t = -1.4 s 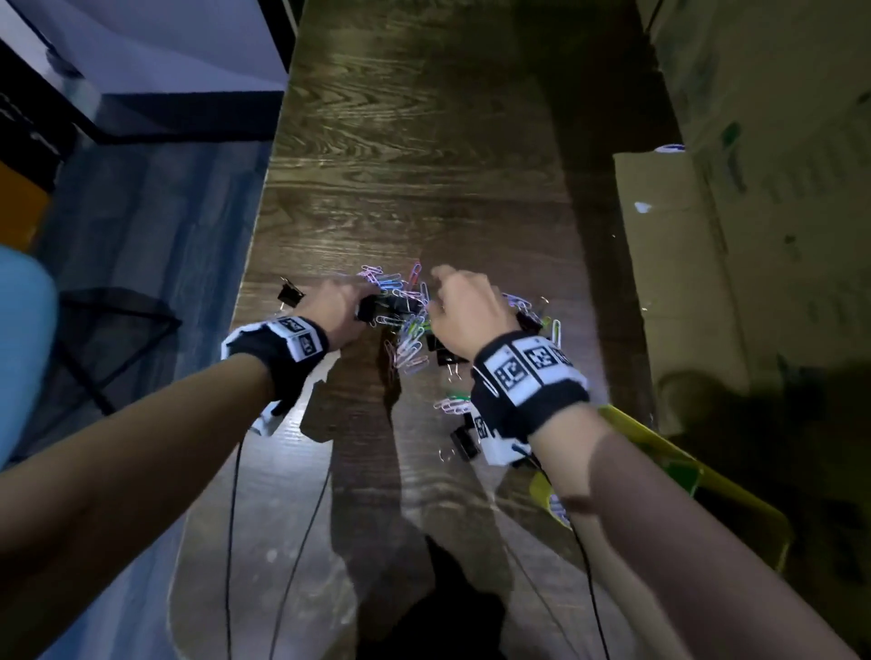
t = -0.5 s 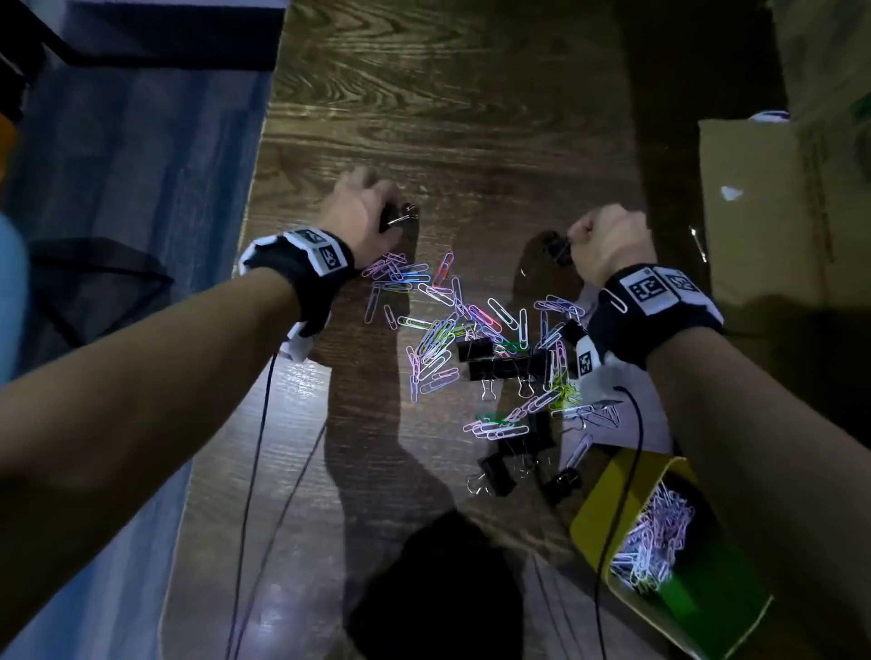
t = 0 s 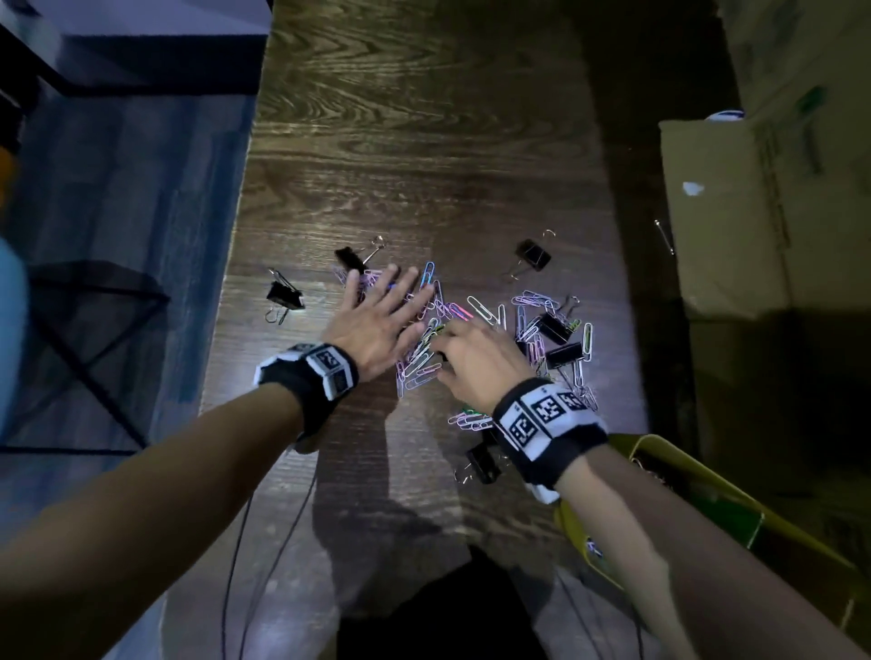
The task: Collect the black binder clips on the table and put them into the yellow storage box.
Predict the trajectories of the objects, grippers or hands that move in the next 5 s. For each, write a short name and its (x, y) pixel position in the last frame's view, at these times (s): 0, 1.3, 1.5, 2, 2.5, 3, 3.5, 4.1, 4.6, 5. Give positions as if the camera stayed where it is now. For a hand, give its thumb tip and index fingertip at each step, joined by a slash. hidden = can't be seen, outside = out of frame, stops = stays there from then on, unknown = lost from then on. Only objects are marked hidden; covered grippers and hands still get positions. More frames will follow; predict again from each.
black binder clip: (350, 259) (336, 220) stops
bunch of colored paper clips: (419, 351) (431, 361) (433, 366) (392, 470) (385, 474) (388, 491) (397, 473) (688, 507) hidden hidden
left hand: (422, 326)/(429, 287) (434, 372)/(435, 322) (448, 395)/(460, 351) (373, 451)/(365, 393) (384, 510)/(373, 450) (370, 507)/(386, 487) (355, 483)/(367, 467) (660, 546)/(667, 519) (408, 472)/(425, 428) (397, 547)/(397, 466)
right hand: (441, 366)/(433, 351) (475, 405)/(481, 378) (451, 423)/(450, 394) (464, 494)/(458, 456) (415, 498)/(408, 447) (431, 493)/(414, 480) (457, 479)/(454, 464) (733, 523)/(741, 507) (618, 514)/(607, 487) (430, 546)/(420, 471)

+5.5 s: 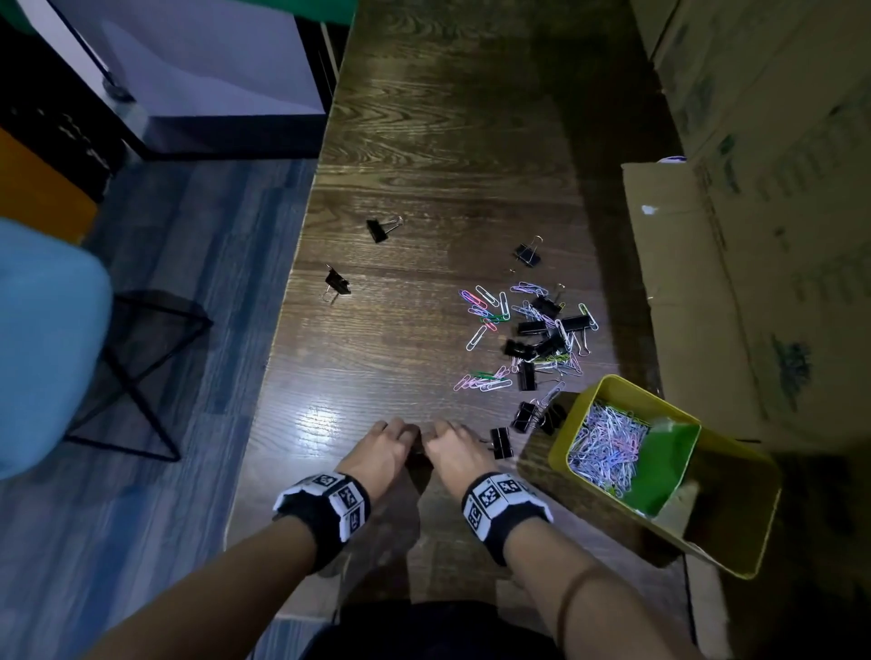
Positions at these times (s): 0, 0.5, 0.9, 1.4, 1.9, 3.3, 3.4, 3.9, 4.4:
bunch of colored paper clips: (412, 441) (410, 445) (413, 444) (520, 428) (624, 432) hidden hidden hidden hidden
small bunch of paper clips: hidden hidden hidden hidden hidden (429, 463) (434, 466) (605, 413) hidden
left hand: (406, 460)/(416, 432) (386, 488)/(392, 462) (406, 448)/(406, 444) (518, 430)/(515, 419) (625, 431)/(635, 417) (422, 461)/(417, 448) (424, 460)/(420, 451) (569, 418)/(579, 415) (509, 360)/(514, 352)
right hand: (448, 446)/(437, 436) (448, 448)/(433, 429) (441, 456)/(437, 448) (540, 449)/(539, 452) (630, 460)/(636, 426) (445, 467)/(438, 464) (445, 473)/(441, 478) (628, 425)/(627, 413) (548, 474)/(550, 434)

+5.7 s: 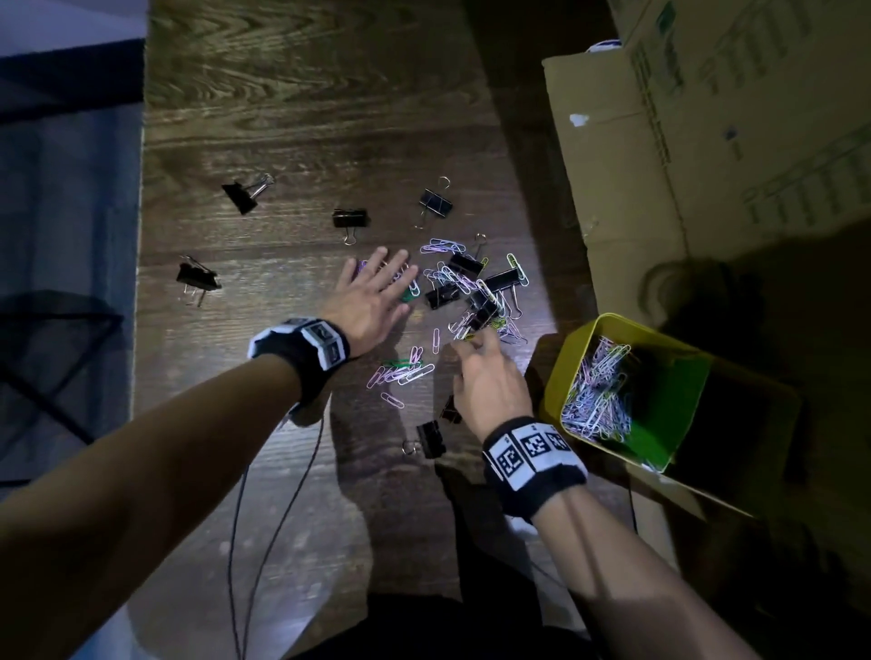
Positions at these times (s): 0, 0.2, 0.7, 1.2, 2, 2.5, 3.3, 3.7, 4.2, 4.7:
black binder clip: (450, 356) (450, 356) (450, 356) (450, 356) (509, 375) (516, 383) stops
black binder clip: (442, 295) (442, 295) (442, 295) (450, 292) (440, 233) stops
black binder clip: (483, 309) (483, 309) (483, 309) (451, 332) (429, 255) stops
bunch of colored paper clips: (401, 282) (406, 357) (393, 373) (402, 420) (402, 420) (384, 402) (350, 449) (353, 434) (341, 446) (489, 553)
left hand: (407, 306)/(414, 265) (399, 355)/(408, 322) (413, 393)/(430, 368) (450, 338)/(451, 313) (430, 423)/(458, 402) (398, 419)/(426, 394) (389, 409)/(373, 336) (376, 407)/(377, 368) (369, 388)/(367, 388) (444, 348)/(451, 336)
right hand: (467, 376)/(458, 348) (479, 377)/(483, 348) (431, 433)/(447, 409) (476, 450)/(477, 427) (498, 447)/(514, 387) (498, 449)/(507, 391) (410, 423)/(392, 354) (405, 402)/(392, 364) (399, 391)/(409, 380) (466, 373)/(466, 363)

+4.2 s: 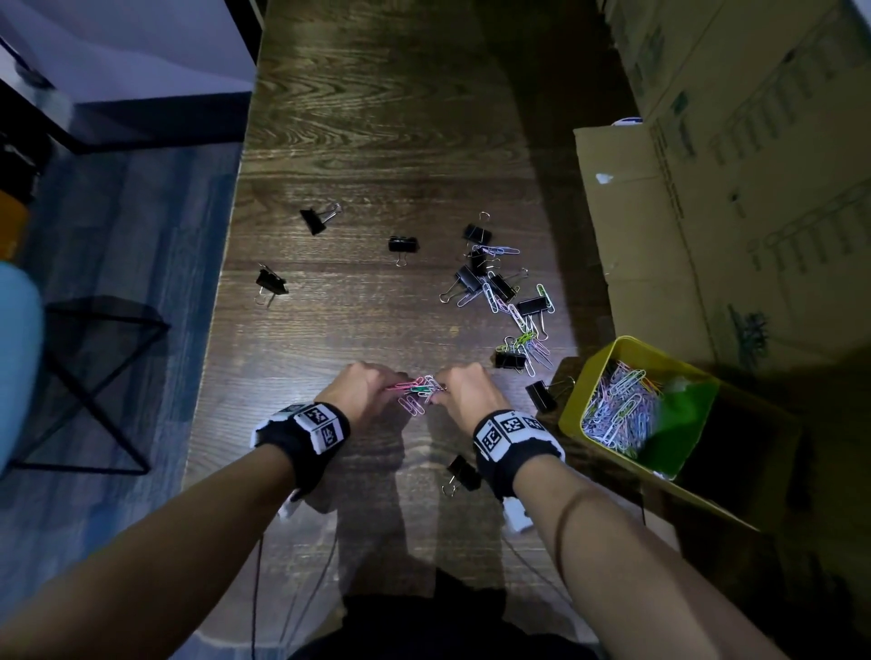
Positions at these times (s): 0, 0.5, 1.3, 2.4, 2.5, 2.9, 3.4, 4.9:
bunch of colored paper clips: (416, 391) (560, 367) (774, 443) hidden hidden hidden hidden hidden
small bunch of paper clips: hidden (410, 393) (410, 393) (411, 412) (413, 414) (415, 411) (416, 413) (388, 414)
left hand: (409, 388)/(406, 389) (488, 342)/(494, 333) (497, 331)/(519, 331) (366, 437)/(383, 426) (365, 429)/(383, 418) (384, 421)/(371, 426) (390, 406)/(403, 397) (375, 416)/(376, 409)
right hand: (434, 394)/(442, 387) (503, 368)/(504, 360) (622, 381)/(626, 354) (429, 406)/(413, 402) (427, 402)/(423, 401) (441, 394)/(424, 385) (445, 394)/(430, 390) (431, 414)/(428, 416)

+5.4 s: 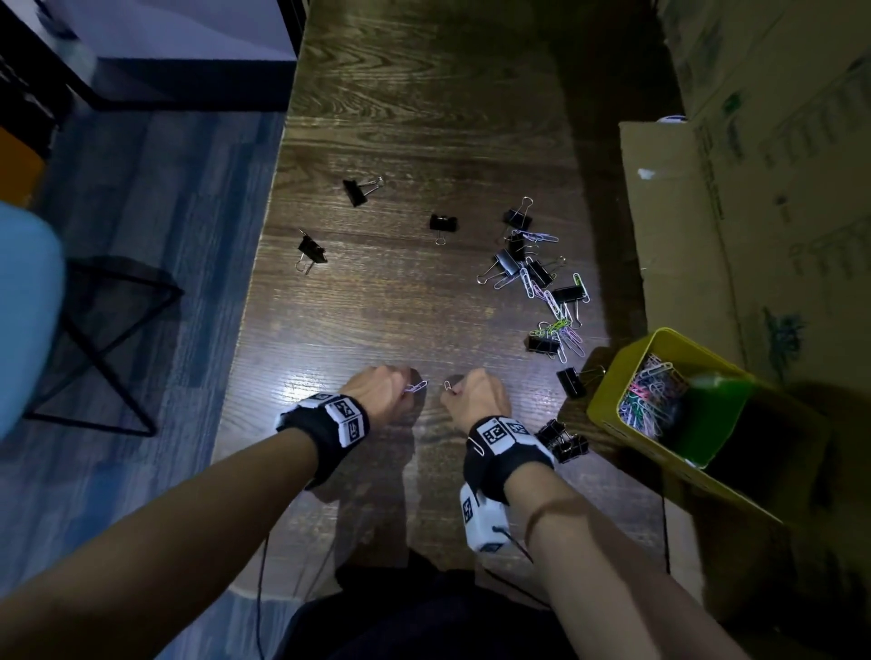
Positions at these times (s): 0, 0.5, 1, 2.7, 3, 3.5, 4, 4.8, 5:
black binder clip: (542, 344) (542, 344) (542, 344) (542, 344) (542, 344) (542, 344) (542, 344) (464, 310) (457, 306)
black binder clip: (539, 274) (539, 274) (539, 274) (539, 274) (539, 274) (549, 264) (573, 269) (611, 277) (611, 277)
small bunch of paper clips: (421, 386) (511, 337) (680, 387) hidden hidden hidden hidden hidden hidden
left hand: (410, 394)/(406, 383) (507, 342)/(501, 352) (676, 402)/(693, 379) (498, 223)/(497, 216) (506, 227)/(503, 230) (528, 243)/(548, 226) (532, 279)/(542, 269) (469, 309)/(460, 305) (493, 286)/(489, 275)
right hand: (445, 388)/(453, 395) (541, 349)/(535, 363) (683, 401)/(675, 389) (618, 291)/(627, 281) (547, 278)/(538, 247) (557, 284)/(557, 263) (606, 255)/(609, 241) (547, 341)/(545, 331) (561, 378)/(570, 358)

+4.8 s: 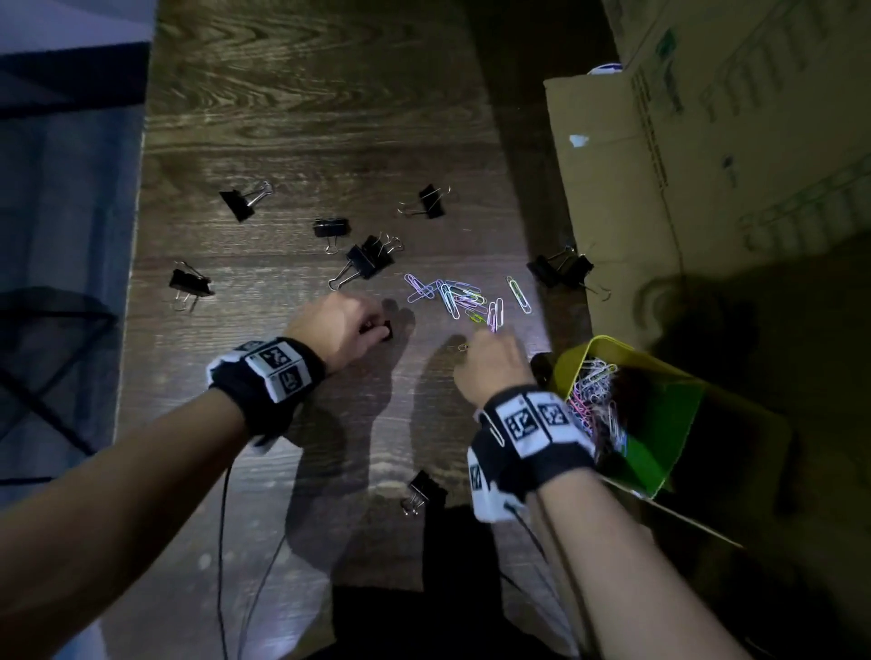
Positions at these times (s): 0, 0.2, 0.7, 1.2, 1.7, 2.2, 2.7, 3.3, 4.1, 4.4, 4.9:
black binder clip: (381, 331) (373, 326) (353, 315) stops
bunch of colored paper clips: (463, 299) (463, 299) (491, 327) (485, 348) (472, 354) (445, 365) (410, 392) (438, 368) (638, 422) (617, 421) (617, 421)
left hand: (384, 331)/(374, 326) (403, 304)/(402, 288) (467, 307)/(479, 282) (473, 337)/(496, 307) (438, 341)/(477, 329) (436, 397)/(442, 337) (407, 404)/(407, 384) (406, 370)/(409, 356) (630, 406)/(632, 393) (514, 372)/(518, 372) (457, 414)/(480, 399)
right hand: (472, 361)/(472, 346) (495, 399)/(507, 371) (476, 411)/(500, 388) (463, 394)/(499, 365) (479, 391)/(490, 335) (462, 395)/(470, 335) (445, 402)/(438, 393) (468, 387)/(471, 373) (628, 439)/(647, 402) (560, 466)/(585, 406) (472, 462)/(483, 434)

